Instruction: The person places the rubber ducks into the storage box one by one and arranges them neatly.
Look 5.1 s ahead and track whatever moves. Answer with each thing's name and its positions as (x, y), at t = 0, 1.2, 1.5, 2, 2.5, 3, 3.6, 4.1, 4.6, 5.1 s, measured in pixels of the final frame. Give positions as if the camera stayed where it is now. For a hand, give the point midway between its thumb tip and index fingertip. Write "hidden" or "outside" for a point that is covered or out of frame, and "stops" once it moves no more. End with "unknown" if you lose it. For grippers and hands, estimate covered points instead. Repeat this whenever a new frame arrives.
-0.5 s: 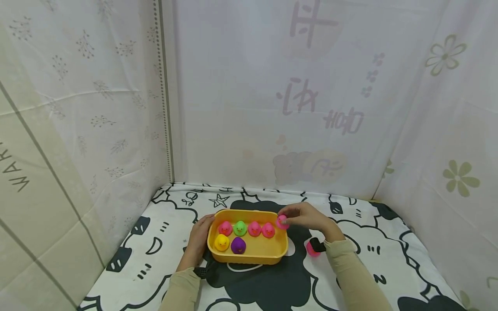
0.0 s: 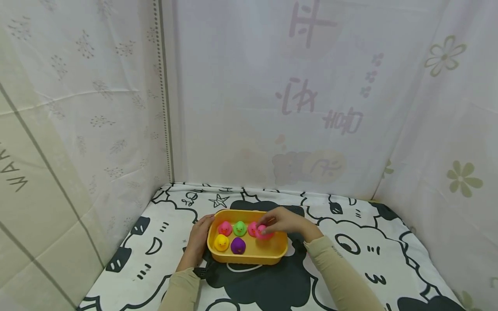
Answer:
pink rubber duck: (264, 232) (253, 249) stops
right hand: (254, 231) (246, 246) (244, 249) (247, 248) (249, 244) (253, 241) (271, 234) (290, 236) (304, 239) (309, 245)

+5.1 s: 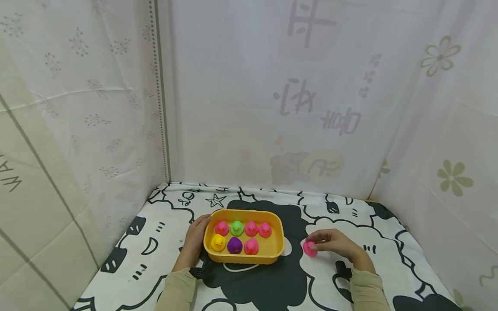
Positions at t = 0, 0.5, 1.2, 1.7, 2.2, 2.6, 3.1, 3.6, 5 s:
pink rubber duck: (310, 248) (310, 246) (310, 242) (308, 236) (303, 234) (292, 229) (272, 235) (269, 241) (267, 246)
right hand: (305, 245) (305, 243) (308, 237) (307, 233) (301, 232) (290, 225) (266, 234) (261, 241) (259, 246)

